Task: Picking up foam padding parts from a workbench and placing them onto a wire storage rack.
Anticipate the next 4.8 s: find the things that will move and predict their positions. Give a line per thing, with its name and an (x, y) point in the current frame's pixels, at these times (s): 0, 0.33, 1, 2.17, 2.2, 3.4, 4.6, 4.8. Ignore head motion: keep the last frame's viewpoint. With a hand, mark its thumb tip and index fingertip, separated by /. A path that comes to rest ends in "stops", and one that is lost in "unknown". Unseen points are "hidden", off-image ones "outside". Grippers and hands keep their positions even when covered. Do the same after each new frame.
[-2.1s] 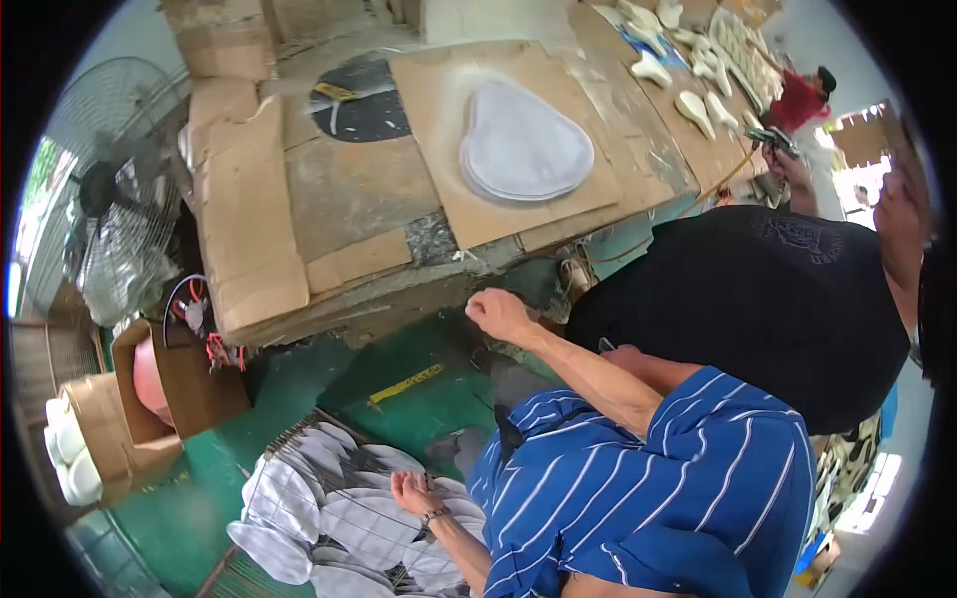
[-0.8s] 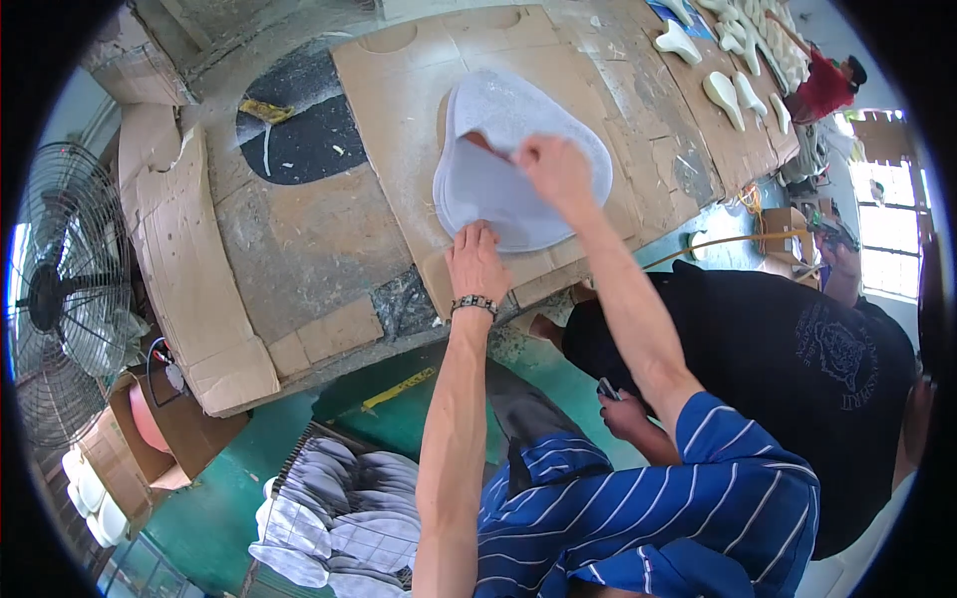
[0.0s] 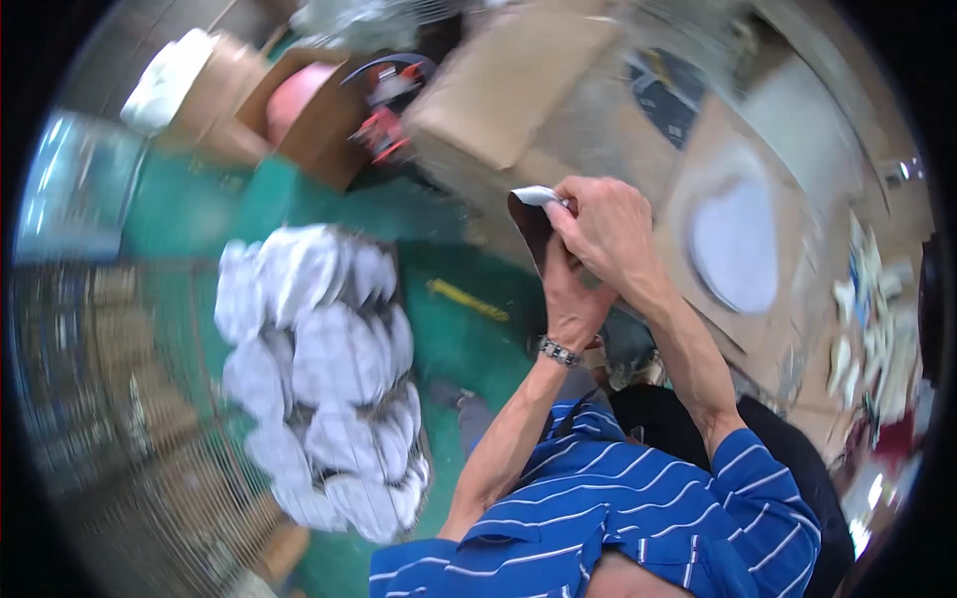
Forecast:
grey saddle-shaped pad with brown underside: (535, 217) (333, 409) (318, 534) (316, 512) (316, 513) (311, 518) hidden hidden
left hand: (623, 267)/(577, 222) (390, 404)/(367, 402) (314, 555)/(313, 556) (313, 491)/(315, 487) (313, 491)/(316, 486) (316, 499)/(312, 506) (417, 387)/(413, 374) (470, 349)/(466, 334)
right hand: (557, 208)/(564, 201) (337, 427)/(343, 413) (291, 497)/(278, 477) (419, 433)/(432, 420) (419, 433)/(432, 420) (433, 428)/(445, 413) (539, 346)/(545, 342) (593, 317)/(596, 319)

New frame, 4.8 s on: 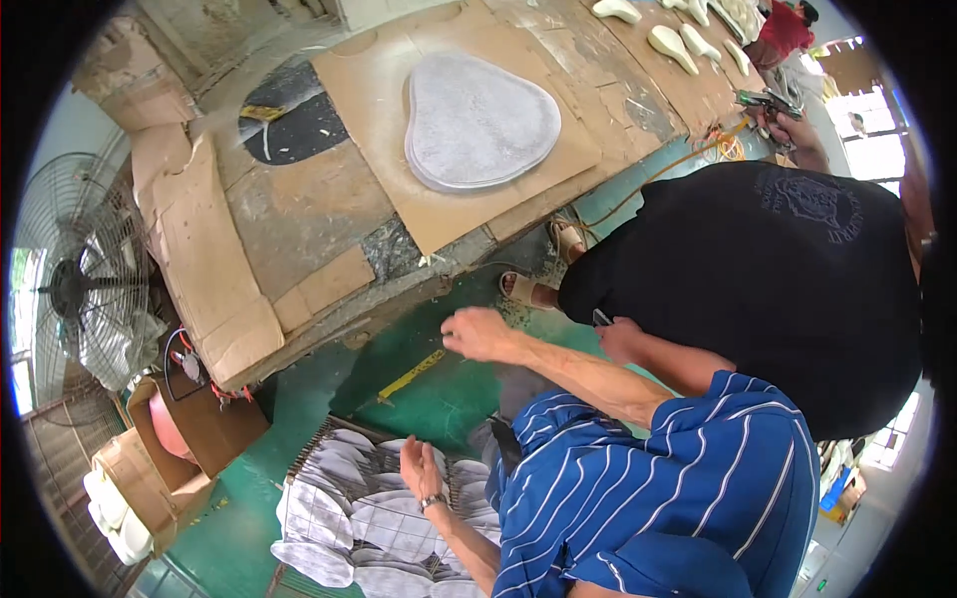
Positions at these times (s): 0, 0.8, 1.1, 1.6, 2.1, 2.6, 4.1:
grey saddle-shaped pad with brown underside: (478, 123) (474, 102) (468, 20) (312, 393) outside outside (548, 552)
left hand: (427, 446)/(414, 438) (461, 201)/(465, 181) (462, 202)/(463, 186) (332, 430)/(339, 389) (514, 582)/(495, 579) outside (589, 546)/(585, 551)
right hand: (450, 338)/(456, 330) (460, 134)/(469, 135) (439, 5)/(447, 4) (354, 397)/(342, 388) (508, 579)/(494, 580) outside (481, 519)/(471, 515)

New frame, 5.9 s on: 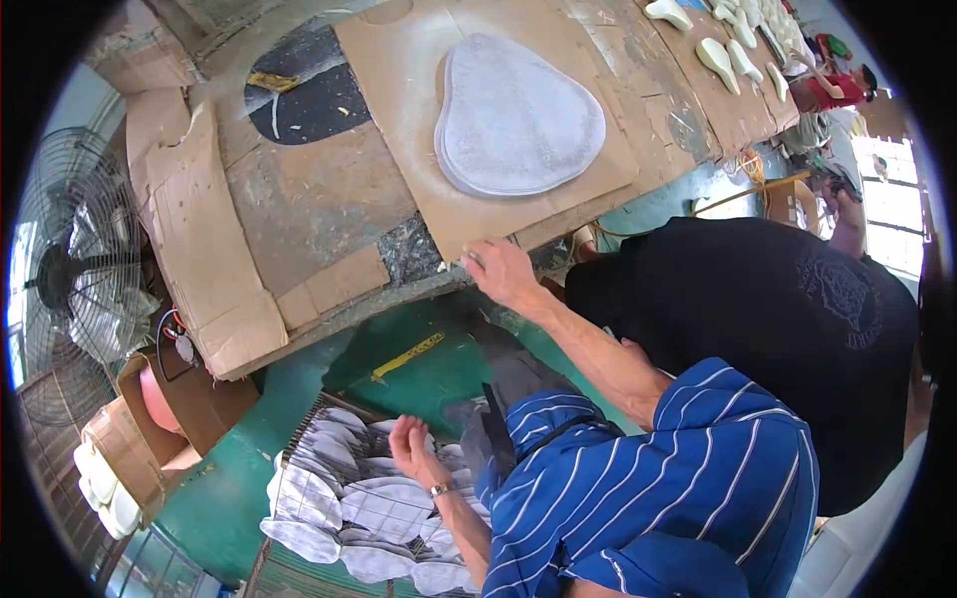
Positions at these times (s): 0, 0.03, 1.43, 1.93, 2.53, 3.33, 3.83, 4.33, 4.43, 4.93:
grey saddle-shaped pad with brown underside: (517, 120) (517, 120) (517, 120) (517, 120) (515, 112) (500, 55) (212, 250) (411, 569) (413, 584) outside
small metal pick tool: (473, 257) (473, 254) hidden hidden hidden (528, 78) (319, 263) hidden hidden hidden
left hand: (412, 433)/(403, 424) (415, 424)/(407, 414) (468, 218)/(475, 200) (454, 228)/(463, 206) (449, 201)/(459, 178) (481, 182)/(487, 156) (310, 325)/(332, 262) (393, 550)/(391, 534) (426, 559)/(419, 551) (468, 580)/(447, 563)
right hand: (467, 265)/(468, 255) (469, 259)/(471, 250) (473, 169)/(479, 144) (486, 172)/(481, 152) (487, 158)/(489, 157) (518, 83)/(520, 65) (319, 284)/(278, 254) (399, 544)/(396, 532) (410, 560)/(409, 549) outside/(457, 597)

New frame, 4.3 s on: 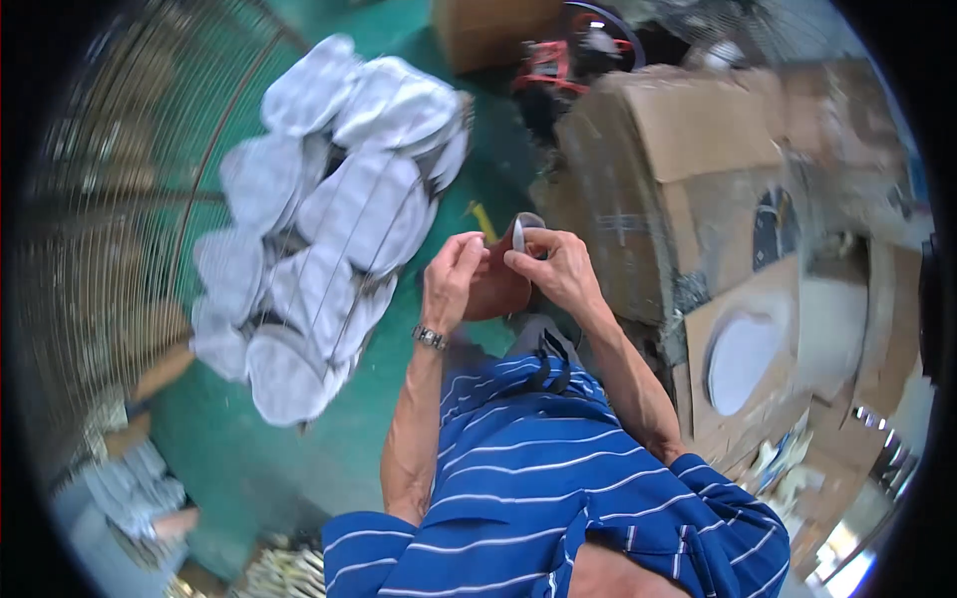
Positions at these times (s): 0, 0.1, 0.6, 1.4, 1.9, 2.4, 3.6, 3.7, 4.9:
grey saddle-shaped pad with brown underside: (498, 277) (433, 267) (281, 295) (317, 299) (323, 314) (314, 312) stops
left hand: (480, 244)/(483, 240) (430, 282)/(421, 269) (280, 321)/(301, 288) (309, 333)/(290, 326) (291, 339)/(292, 336) (270, 336)/(261, 332) (365, 278)/(360, 268) (376, 274)/(371, 262) (704, 323)/(713, 325)
right hand: (514, 260)/(525, 257) (458, 265)/(465, 263) (285, 327)/(287, 316) (331, 354)/(340, 348) (347, 358)/(354, 351) (381, 324)/(385, 327) (550, 293)/(547, 285) (556, 294)/(554, 286) (720, 341)/(728, 344)

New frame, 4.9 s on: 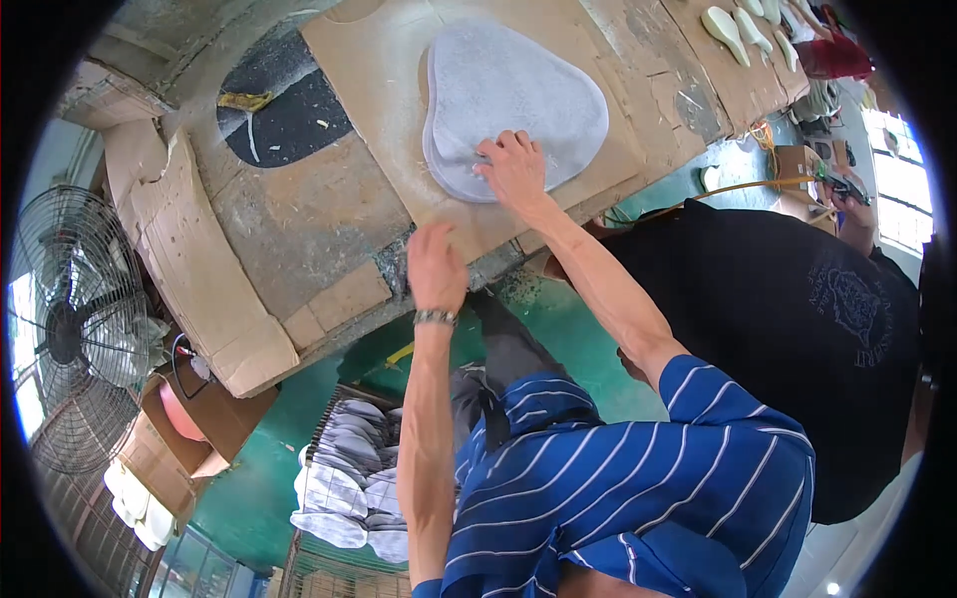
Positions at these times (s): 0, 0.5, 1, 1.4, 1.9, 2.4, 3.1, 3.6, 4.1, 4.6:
grey saddle-shaped pad with brown underside: (511, 109) outside (228, 451) (381, 542) (399, 570) (415, 505) stops
small metal pick tool: hidden hidden hidden hidden hidden hidden (430, 430) (434, 438) (404, 425) (444, 349)
left hand: (449, 248)/(450, 226) (480, 203)/(478, 176) (265, 437)/(275, 386) (370, 529)/(370, 516) (421, 564)/(414, 563) (459, 493)/(461, 490) (454, 501)/(453, 498) (461, 520)/(463, 513) (412, 477)/(405, 475) (367, 406)/(358, 397)
right hand: (479, 173)/(483, 152) outside (255, 443)/(238, 410) (386, 541)/(378, 533) (406, 557)/(399, 560) (427, 500)/(419, 492) (429, 435)/(424, 424) (431, 442)/(426, 428) (413, 434)/(403, 418) (444, 359)/(440, 342)

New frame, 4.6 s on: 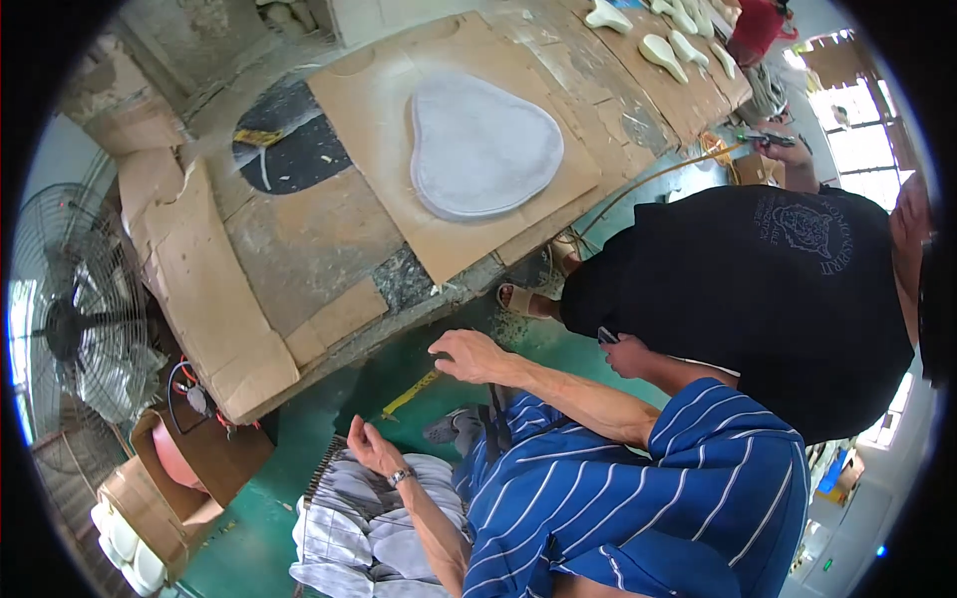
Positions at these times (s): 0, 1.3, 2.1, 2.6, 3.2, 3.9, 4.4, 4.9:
grey saddle-shaped pad with brown underside: (483, 147) (479, 135) (329, 145) (364, 500) (326, 591) (322, 574) (338, 541) (338, 553)
left hand: (367, 426)/(357, 419) (460, 230)/(466, 215) (425, 230)/(353, 207) (355, 499)/(336, 491) (339, 587)/(324, 584) (328, 577)/(321, 572) (377, 543)/(378, 541) (368, 542)/(361, 550)
right hand: (440, 364)/(435, 351) (466, 186)/(468, 181) (271, 157)/(285, 134) (306, 501)/(308, 477) (272, 542)/(273, 518) (358, 522)/(354, 499) (369, 518)/(365, 497) (372, 510)/(367, 493)

